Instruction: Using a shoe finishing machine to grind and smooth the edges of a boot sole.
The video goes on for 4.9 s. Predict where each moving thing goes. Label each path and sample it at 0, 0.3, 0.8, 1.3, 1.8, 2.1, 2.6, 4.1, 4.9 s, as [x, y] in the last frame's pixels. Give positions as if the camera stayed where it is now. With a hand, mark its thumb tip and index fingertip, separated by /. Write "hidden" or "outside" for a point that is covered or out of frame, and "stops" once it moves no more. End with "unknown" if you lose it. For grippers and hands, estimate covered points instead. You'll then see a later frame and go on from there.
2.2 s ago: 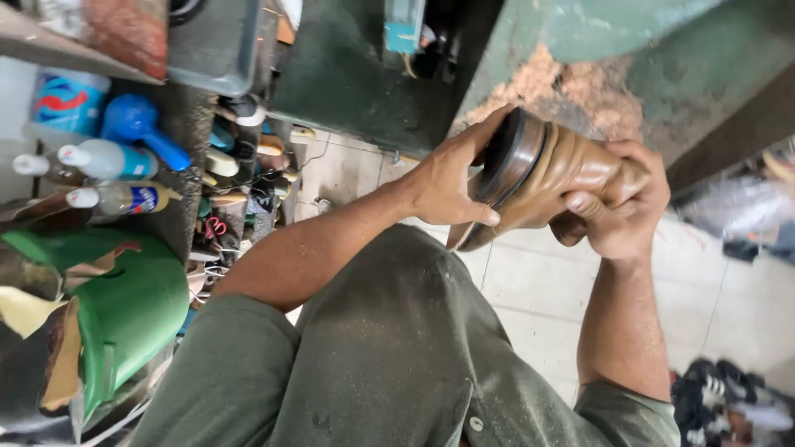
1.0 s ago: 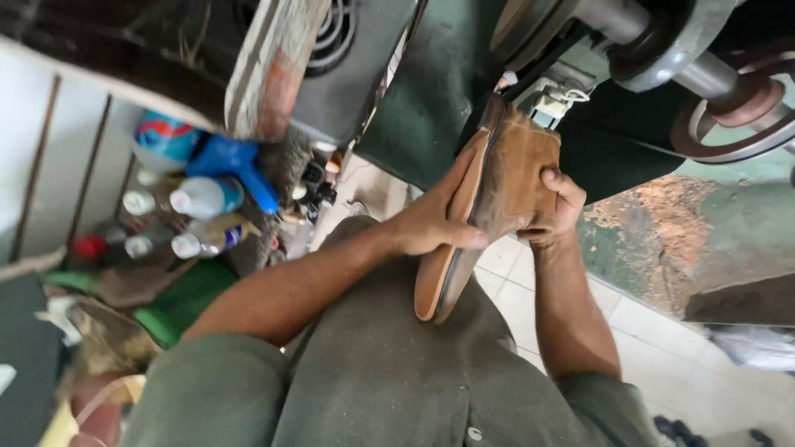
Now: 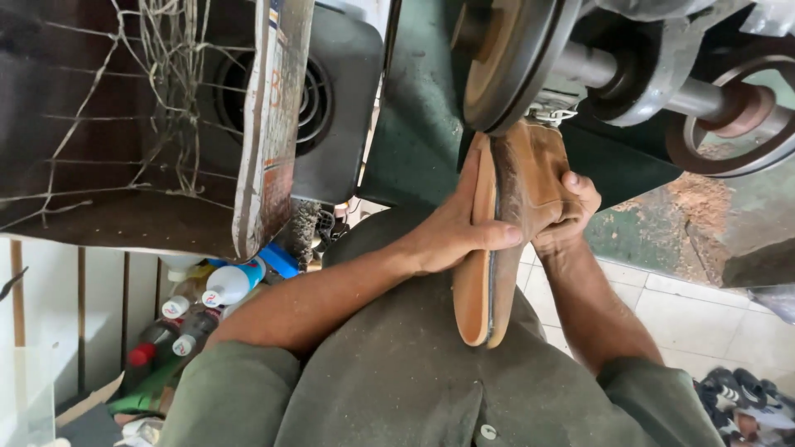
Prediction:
tan leather boot: [509, 214] [507, 212] [509, 201] [505, 214] [508, 203] [501, 185] [499, 218] [453, 203] [499, 202]
left hand: [533, 232]/[490, 127] [527, 230]/[483, 133] [535, 213]/[479, 121] [510, 235]/[474, 137] [536, 211]/[480, 121] [531, 184]/[482, 112] [519, 244]/[468, 138] [463, 242]/[431, 148] [538, 204]/[481, 117]
right hand: [565, 165]/[532, 167] [561, 168]/[540, 171] [556, 153]/[518, 132] [554, 167]/[521, 148] [550, 153]/[526, 153] [546, 133]/[535, 136] [548, 173]/[526, 161] [466, 257]/[495, 161] [518, 236]/[536, 142]

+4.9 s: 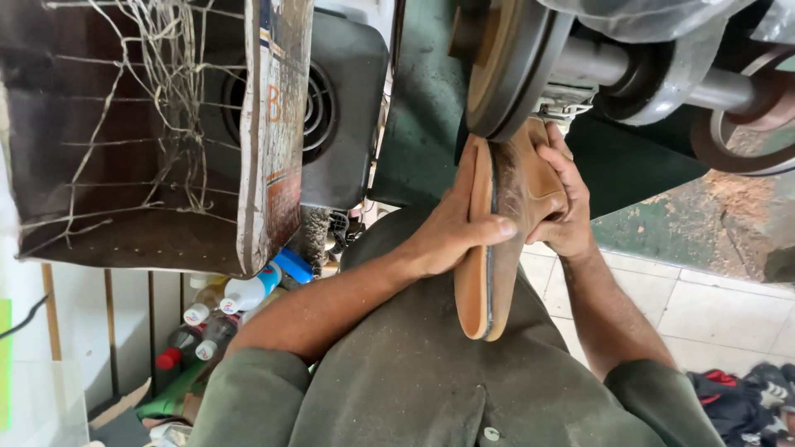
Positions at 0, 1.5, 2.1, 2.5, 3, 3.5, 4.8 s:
tan leather boot: [507, 211] [514, 222] [514, 199] [507, 186] [512, 223] [512, 210] [503, 193]
left hand: [540, 223]/[485, 125] [537, 225]/[473, 132] [546, 194]/[477, 112] [544, 176]/[475, 114] [532, 244]/[470, 134] [541, 218]/[474, 116] [545, 185]/[480, 120]
right hand: [529, 243]/[546, 144] [537, 255]/[546, 151] [535, 227]/[542, 140] [526, 214]/[533, 136] [532, 257]/[544, 155] [527, 240]/[541, 146] [522, 219]/[531, 144]

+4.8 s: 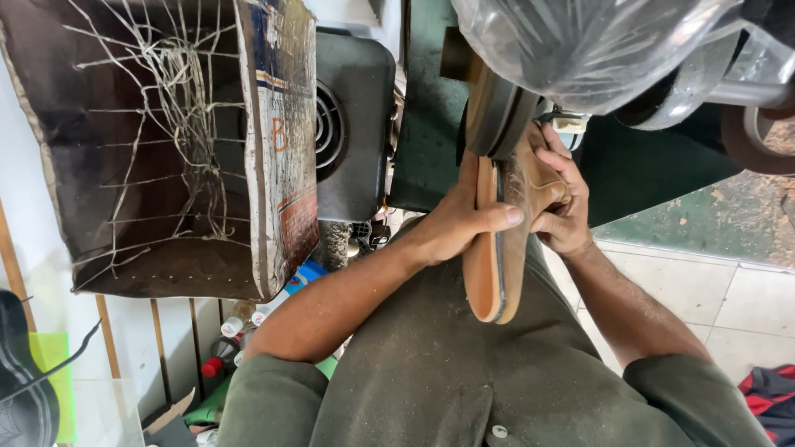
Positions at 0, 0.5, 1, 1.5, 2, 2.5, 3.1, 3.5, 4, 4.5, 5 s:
tan leather boot: [509, 206] [506, 210] [512, 232] [512, 222] [485, 210] [481, 210] [489, 210] [492, 206] [498, 223] [495, 203] [500, 223]
left hand: [539, 210]/[482, 134] [544, 190]/[489, 128] [540, 263]/[481, 134] [536, 245]/[477, 129] [498, 170]/[472, 113] [506, 246]/[458, 140] [520, 231]/[475, 127] [528, 198]/[490, 131] [517, 260]/[466, 141] [522, 190]/[484, 131] [527, 256]/[475, 130]
right hand: [533, 230]/[541, 150] [529, 216]/[535, 147] [541, 256]/[551, 164] [542, 240]/[549, 157] [503, 208]/[519, 154] [493, 183]/[502, 149] [497, 183]/[514, 145] [498, 183]/[511, 149] [500, 188]/[514, 152] [497, 178]/[507, 148] [504, 186]/[515, 147]

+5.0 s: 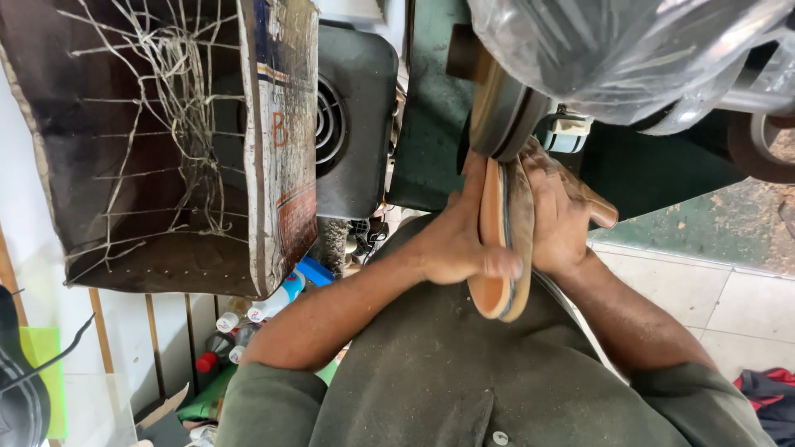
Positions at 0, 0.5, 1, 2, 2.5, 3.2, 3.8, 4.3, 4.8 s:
tan leather boot: [507, 227] [505, 210] [507, 228] [505, 208] [505, 210] [504, 211] [502, 202] [505, 205] [507, 213]
left hand: [538, 265]/[484, 131] [539, 220]/[497, 126] [529, 280]/[478, 134] [533, 215]/[492, 129] [535, 220]/[498, 134] [527, 217]/[492, 138] [523, 193]/[492, 143] [538, 198]/[496, 130] [535, 241]/[498, 135]
right hand: [511, 188]/[524, 149] [509, 185]/[519, 153] [508, 185]/[521, 150] [510, 175]/[515, 147] [507, 181]/[515, 153] [508, 183]/[514, 155] [503, 177]/[509, 143] [505, 176]/[513, 144] [515, 183]/[521, 155]

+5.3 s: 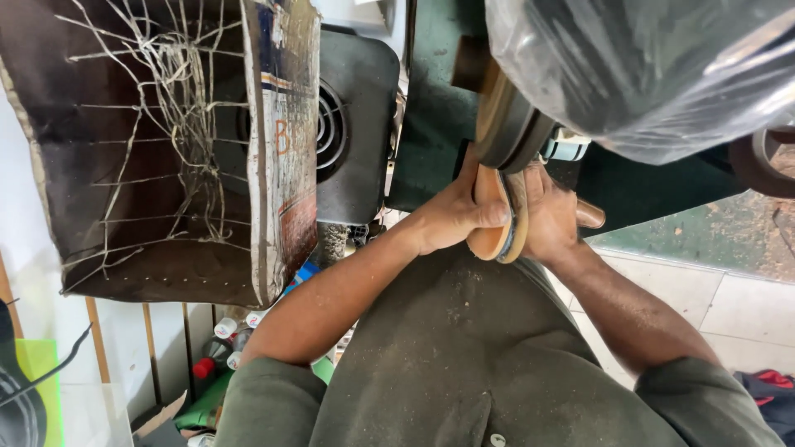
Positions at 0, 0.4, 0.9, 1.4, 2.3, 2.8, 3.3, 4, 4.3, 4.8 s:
tan leather boot: [504, 211] [502, 243] [505, 248] [503, 238] [509, 248] [507, 228] [504, 212] [510, 257] [510, 251] [507, 228]
left hand: [528, 206]/[491, 135] [499, 306]/[475, 166] [510, 324]/[483, 178] [519, 287]/[477, 152] [530, 310]/[483, 158] [548, 245]/[501, 142] [531, 194]/[494, 141] [521, 342]/[487, 177] [524, 324]/[484, 166] [541, 265]/[493, 144]
right hand: [503, 188]/[512, 151] [517, 204]/[527, 181] [507, 221]/[540, 191] [497, 205]/[528, 164] [507, 220]/[530, 178] [516, 193]/[526, 164] [505, 191]/[516, 150] [524, 228]/[535, 193] [524, 213]/[531, 181] [515, 191]/[525, 163]

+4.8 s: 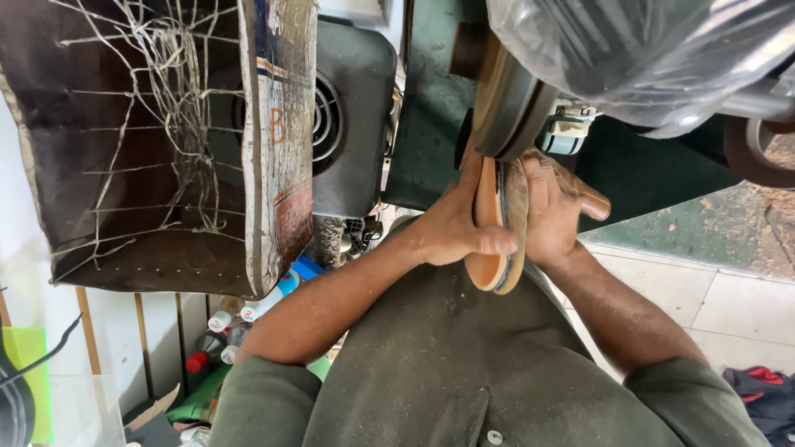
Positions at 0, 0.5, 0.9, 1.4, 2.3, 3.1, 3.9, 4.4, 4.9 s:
tan leather boot: [503, 216] [505, 222] [504, 218] [509, 233] [502, 202] [505, 197] [505, 202] [505, 199] [508, 221]
left hand: [537, 247]/[490, 132] [528, 257]/[482, 138] [542, 247]/[493, 132] [524, 298]/[478, 144] [526, 195]/[497, 133] [521, 187]/[508, 149] [517, 207]/[509, 148] [521, 197]/[516, 159] [514, 251]/[491, 145]
right hand: [512, 180]/[522, 152] [513, 187]/[523, 153] [511, 184]/[521, 149] [509, 199]/[527, 156] [505, 179]/[514, 153] [508, 176]/[517, 155] [511, 175]/[521, 155] [511, 175]/[517, 159] [520, 195]/[525, 160]

